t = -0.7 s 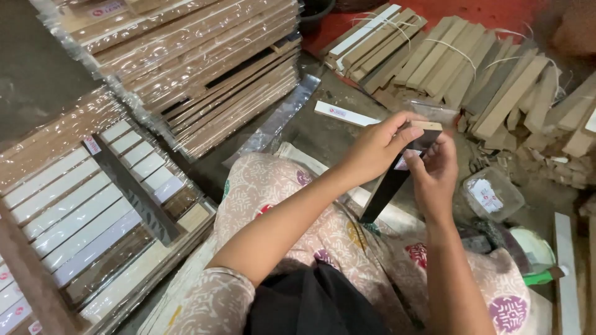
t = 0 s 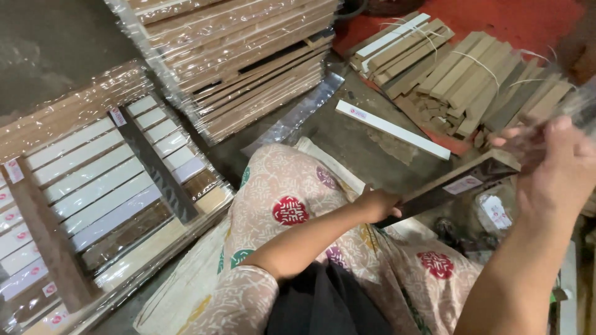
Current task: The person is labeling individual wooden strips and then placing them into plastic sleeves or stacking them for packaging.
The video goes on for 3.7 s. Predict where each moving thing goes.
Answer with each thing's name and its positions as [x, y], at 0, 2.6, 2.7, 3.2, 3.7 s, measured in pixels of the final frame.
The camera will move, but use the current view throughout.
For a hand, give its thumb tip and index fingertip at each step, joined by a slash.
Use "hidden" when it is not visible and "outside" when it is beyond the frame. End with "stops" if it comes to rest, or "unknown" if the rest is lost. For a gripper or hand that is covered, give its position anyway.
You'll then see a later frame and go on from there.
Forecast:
black wooden strip with label: [442, 191] outside outside outside outside
clear plastic sleeve: [517, 154] outside outside outside outside
left hand: [399, 212]/[401, 211] outside outside/[7, 112] outside/[27, 101] outside

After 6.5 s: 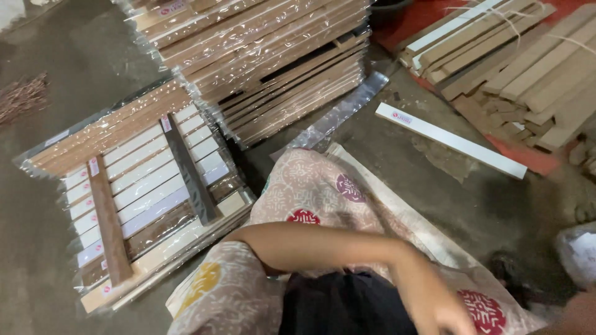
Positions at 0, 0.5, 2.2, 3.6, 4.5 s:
white wooden strip with label: [451, 140] [451, 140] [451, 140] [436, 150] [439, 212]
left hand: outside [384, 151]/[403, 127] [432, 160]/[424, 159] [327, 149]/[327, 150] [346, 131]/[347, 114]
right hand: [553, 200]/[559, 185] [477, 235]/[482, 226] [482, 239]/[472, 228] [471, 172]/[478, 156] [467, 264]/[492, 256]

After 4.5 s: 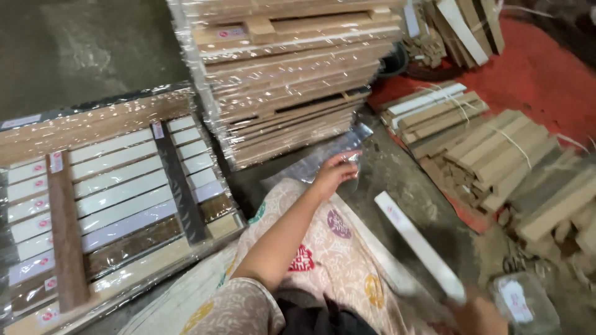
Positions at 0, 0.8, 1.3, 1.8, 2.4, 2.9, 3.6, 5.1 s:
white wooden strip with label: [421, 249] [450, 215] [453, 219] [443, 218] [433, 222] [433, 219] [473, 268] [377, 188]
clear plastic sleeve: [340, 167] [412, 176] [383, 168] [378, 153] [389, 146] [423, 156] [561, 258] [378, 184]
left hand: [357, 165]/[358, 150] [429, 180]/[422, 148] [400, 171]/[383, 150] [393, 147]/[393, 143] [407, 153]/[396, 129] [431, 203]/[425, 173] [453, 279]/[453, 265] [404, 217]/[393, 212]
right hand: [443, 300]/[462, 293] [462, 288]/[477, 274] [459, 287]/[481, 276] [458, 293]/[474, 276] [459, 295]/[479, 276] [438, 284]/[458, 271] outside/[572, 228] [393, 266]/[425, 238]

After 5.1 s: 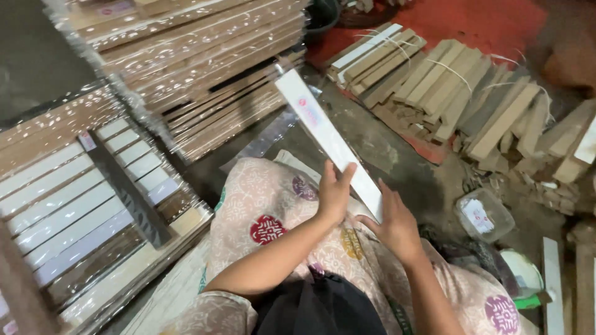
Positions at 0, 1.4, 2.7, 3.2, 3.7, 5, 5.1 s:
white wooden strip with label: [331, 144] [38, 167] hidden hidden hidden hidden hidden
clear plastic sleeve: [328, 140] [35, 169] hidden hidden hidden hidden hidden
left hand: [358, 165]/[349, 163] [60, 165]/[61, 148] [337, 136]/[338, 133] [329, 135]/[331, 132] [330, 140]/[333, 138] [331, 147]/[332, 144] [331, 147]/[331, 146]
right hand: [358, 214]/[383, 180] [358, 209]/[355, 203] [381, 117]/[385, 127] [349, 71]/[374, 64] [392, 87]/[393, 90] [389, 92]/[392, 89] [362, 86]/[369, 88]

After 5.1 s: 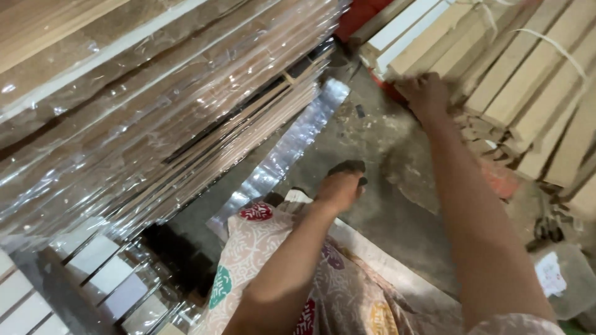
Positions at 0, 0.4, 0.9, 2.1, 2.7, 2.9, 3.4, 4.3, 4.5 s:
plain white wooden strip: hidden [463, 31] [484, 77] [410, 214] [416, 218] [418, 222] [418, 215] [416, 208] [416, 208]
left hand: [362, 188]/[360, 179] [360, 190]/[364, 174] [363, 191]/[360, 177] [334, 157]/[331, 146] [331, 163]/[330, 148] [342, 173]/[345, 158] [355, 202]/[347, 173] [359, 175]/[369, 150] [357, 178]/[366, 159]
right hand: [411, 80]/[422, 82] [422, 79]/[422, 82] [491, 111]/[487, 106] [472, 256]/[478, 234] [344, 209]/[373, 186] [316, 215]/[329, 187] [478, 261]/[497, 248] [420, 78]/[436, 73] [436, 81]/[443, 86]

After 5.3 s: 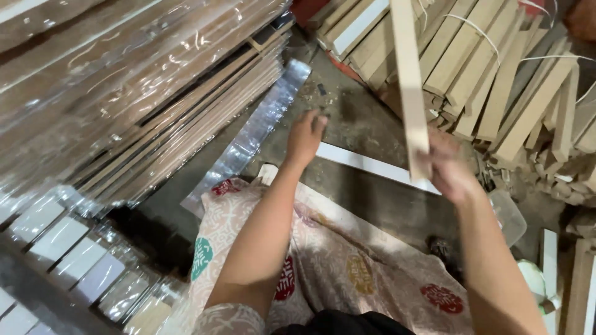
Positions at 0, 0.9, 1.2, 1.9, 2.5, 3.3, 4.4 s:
plain white wooden strip: [377, 167] [377, 167] [377, 167] [377, 167] [369, 152] [366, 146] [366, 146]
beige wooden strip: [410, 84] [375, 199] [379, 204] [380, 189] [372, 166] [365, 160] [365, 160]
brown wooden strip: hidden hidden hidden hidden hidden [379, 43] [400, 39]
left hand: [322, 116]/[317, 111] [296, 156]/[292, 149] [295, 149]/[295, 139] [303, 164]/[298, 163] [310, 152]/[296, 131] [317, 137]/[314, 117] [319, 138]/[317, 120]
right hand: [417, 147]/[415, 138] [343, 213]/[373, 189] [300, 204]/[300, 185] [442, 205]/[446, 202] [436, 160]/[441, 149] [369, 65]/[389, 68] [387, 59]/[387, 65]

